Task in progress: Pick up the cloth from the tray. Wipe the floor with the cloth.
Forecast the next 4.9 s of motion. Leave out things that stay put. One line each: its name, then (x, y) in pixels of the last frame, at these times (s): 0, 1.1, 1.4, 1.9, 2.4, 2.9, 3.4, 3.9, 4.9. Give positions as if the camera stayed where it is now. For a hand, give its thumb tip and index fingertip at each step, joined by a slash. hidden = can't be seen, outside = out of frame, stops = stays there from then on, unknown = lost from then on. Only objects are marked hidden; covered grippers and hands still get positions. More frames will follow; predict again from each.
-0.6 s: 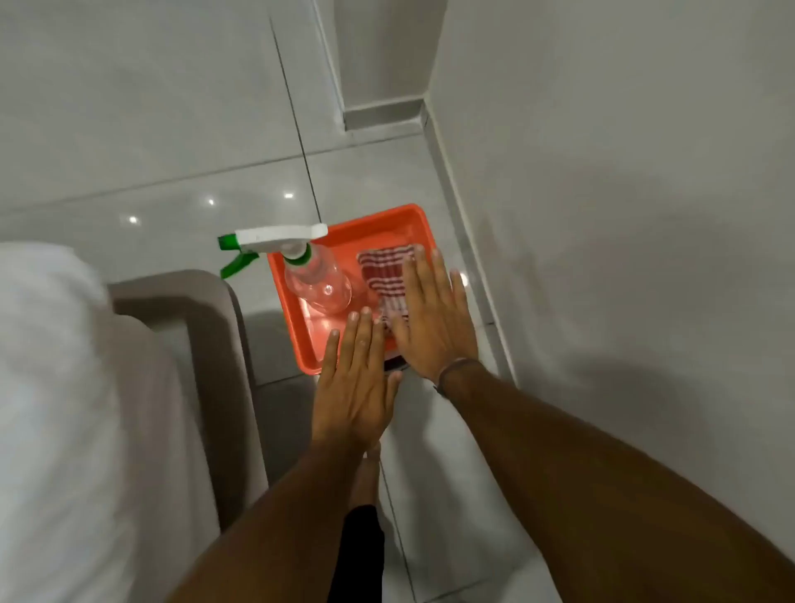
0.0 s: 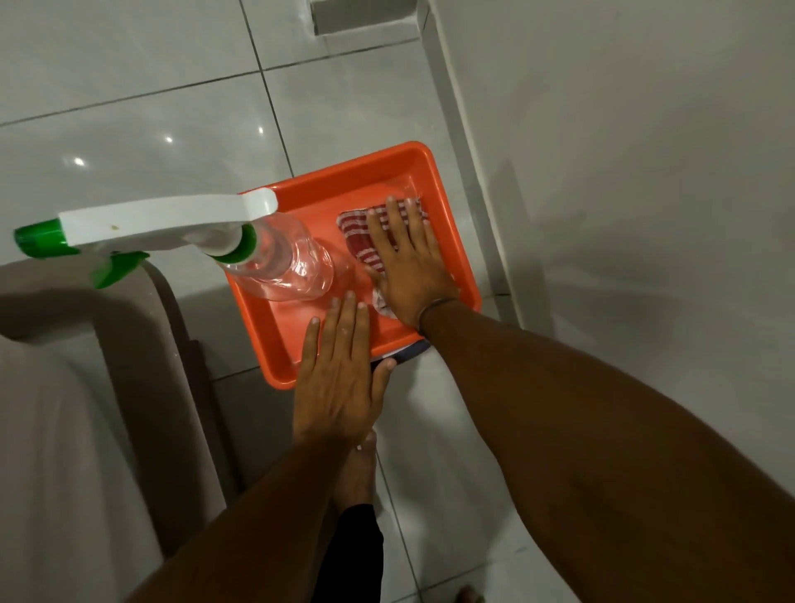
red and white checked cloth: (386, 249) (505, 533) (498, 450) (488, 423) (497, 397) (517, 464) (524, 491) (507, 427) (536, 533)
left hand: (384, 354)/(353, 306) (493, 573)/(456, 524) (482, 506)/(451, 464) (455, 472)/(441, 442) stops
right hand: (363, 269)/(376, 210) (504, 547)/(517, 501) (488, 466)/(505, 432) (476, 433)/(486, 404) (484, 409)/(497, 380) (506, 478)/(523, 451) (511, 500)/(524, 472) (499, 446)/(513, 419) (528, 539)/(541, 513)

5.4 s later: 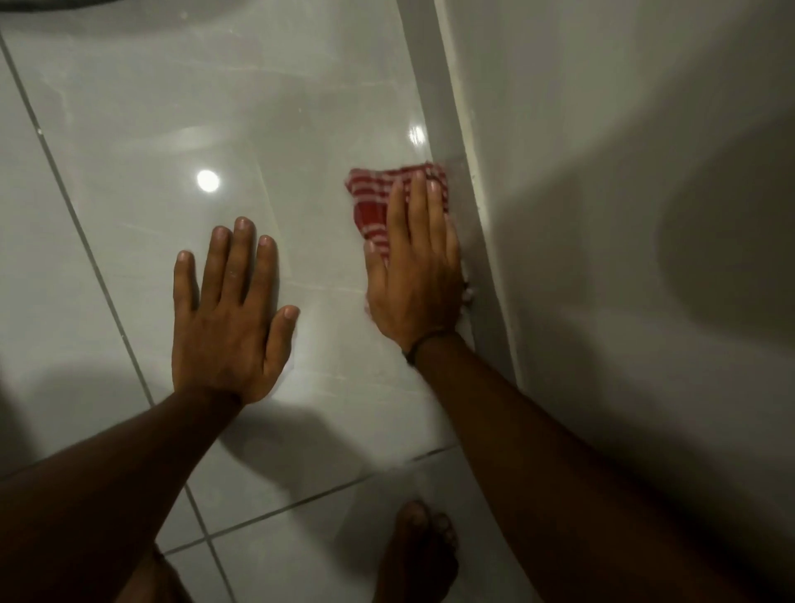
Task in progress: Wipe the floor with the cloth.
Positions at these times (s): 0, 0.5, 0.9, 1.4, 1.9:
red and white checked cloth: (400, 224) (433, 364) (415, 289) (401, 224) (443, 194)
left hand: (287, 306)/(254, 236) (283, 305)/(252, 236) (284, 301)/(252, 234) (288, 301)/(257, 234) (205, 397)/(29, 180)
right hand: (375, 245)/(409, 193) (408, 375)/(437, 319) (400, 323)/(429, 270) (388, 246)/(410, 192) (444, 219)/(499, 64)

